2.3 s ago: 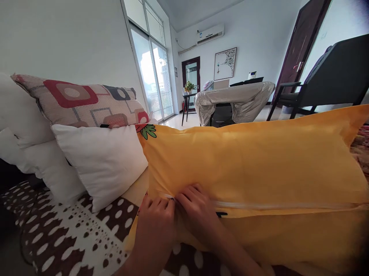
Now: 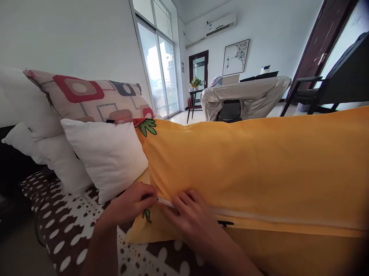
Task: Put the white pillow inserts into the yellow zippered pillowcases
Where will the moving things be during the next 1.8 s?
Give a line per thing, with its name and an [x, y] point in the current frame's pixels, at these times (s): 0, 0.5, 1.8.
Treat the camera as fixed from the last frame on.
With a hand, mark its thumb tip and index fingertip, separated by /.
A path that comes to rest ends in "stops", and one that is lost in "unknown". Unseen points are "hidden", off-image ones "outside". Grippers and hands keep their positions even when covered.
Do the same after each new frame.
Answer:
left hand: [159, 198]/[147, 207] [158, 198]/[146, 207] [153, 204]/[167, 202]
right hand: [172, 214]/[163, 207] [175, 211]/[167, 209] [180, 206]/[172, 210]

